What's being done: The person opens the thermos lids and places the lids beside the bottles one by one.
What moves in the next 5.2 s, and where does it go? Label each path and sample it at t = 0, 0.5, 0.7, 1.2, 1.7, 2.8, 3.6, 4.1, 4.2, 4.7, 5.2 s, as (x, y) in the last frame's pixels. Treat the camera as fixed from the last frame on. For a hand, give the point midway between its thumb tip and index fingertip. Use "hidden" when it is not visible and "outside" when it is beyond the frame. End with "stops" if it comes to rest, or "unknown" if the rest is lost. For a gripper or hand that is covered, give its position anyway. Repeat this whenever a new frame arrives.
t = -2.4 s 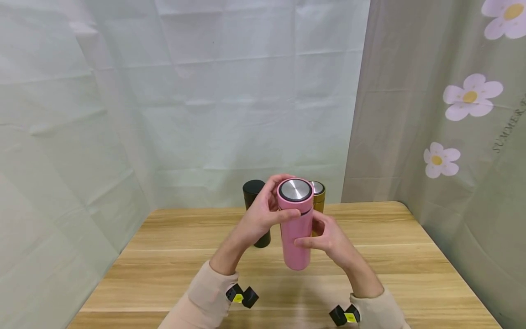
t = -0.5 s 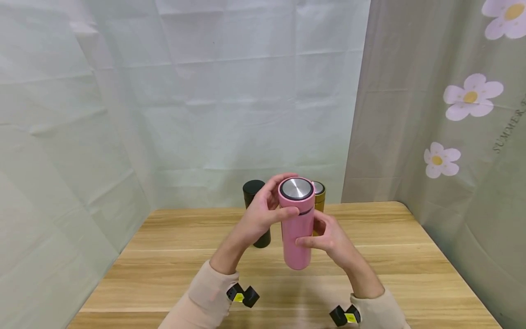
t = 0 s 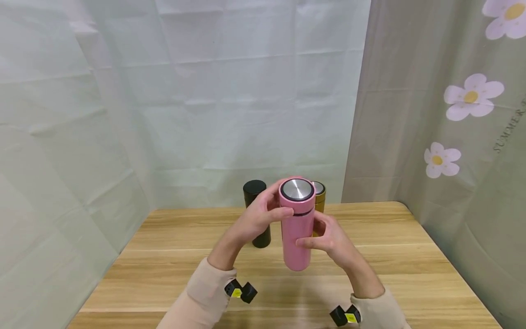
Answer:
pink thermos bottle: (298, 239) (297, 238) (296, 238) (297, 236) (301, 231) (307, 226) (309, 223) stops
pink thermos lid: (298, 195) (293, 190) (293, 190) (285, 181) (273, 175) (272, 187) (274, 195) (272, 200) (273, 201) (275, 204) (275, 206)
left hand: (290, 196) (286, 191) (285, 189) (275, 179) (265, 173) (265, 185) (266, 195) (264, 201) (263, 200) (264, 205) (265, 205)
right hand: (286, 229) (286, 228) (286, 229) (286, 227) (290, 226) (296, 222) (298, 217) stops

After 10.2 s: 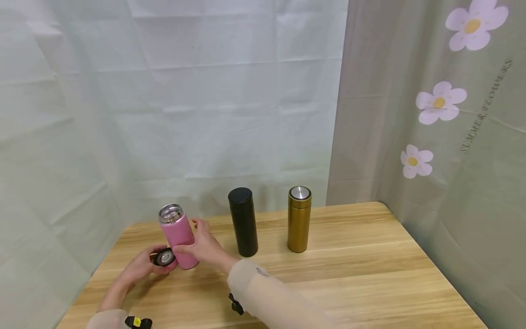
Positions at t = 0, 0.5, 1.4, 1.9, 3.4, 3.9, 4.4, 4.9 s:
left hand: (158, 259) (149, 251) (146, 208) (170, 202) (223, 207) (223, 208) (229, 212) (232, 216)
right hand: (173, 233) (182, 234) (200, 227) (222, 220) (270, 214) (269, 212) (259, 209) (252, 204)

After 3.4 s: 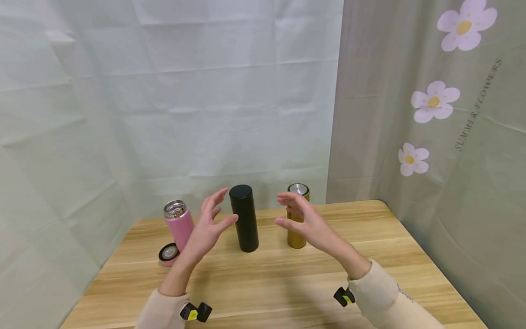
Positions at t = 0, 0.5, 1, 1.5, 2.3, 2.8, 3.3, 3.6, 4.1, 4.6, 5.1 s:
black thermos with lid: (244, 218) (244, 218) (244, 218) (244, 218) (244, 217) (244, 218) (245, 217) (251, 216) (263, 220) (272, 226) (275, 228)
left hand: (224, 202) (224, 204) (230, 208) (233, 211) (235, 214) (236, 216) (237, 214) (242, 212) (256, 217) (267, 224) (271, 226)
right hand: (268, 208) (267, 207) (258, 204) (251, 199) (246, 196) (246, 197) (248, 195) (254, 193) (265, 195) (270, 199) (267, 201)

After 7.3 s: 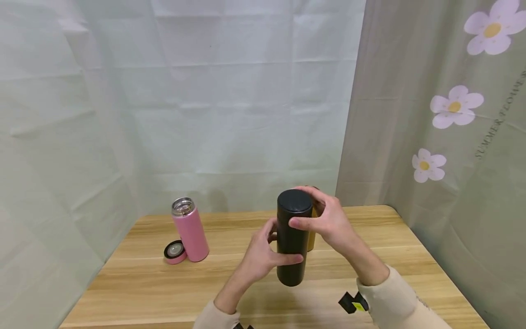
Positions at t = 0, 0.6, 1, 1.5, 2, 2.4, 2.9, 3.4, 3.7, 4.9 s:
left hand: (289, 239) (292, 240) (293, 246) (294, 250) (291, 236) (291, 241) (293, 248) (288, 236) stops
right hand: (280, 207) (281, 208) (281, 213) (282, 219) (280, 205) (281, 210) (282, 216) (279, 203) stops

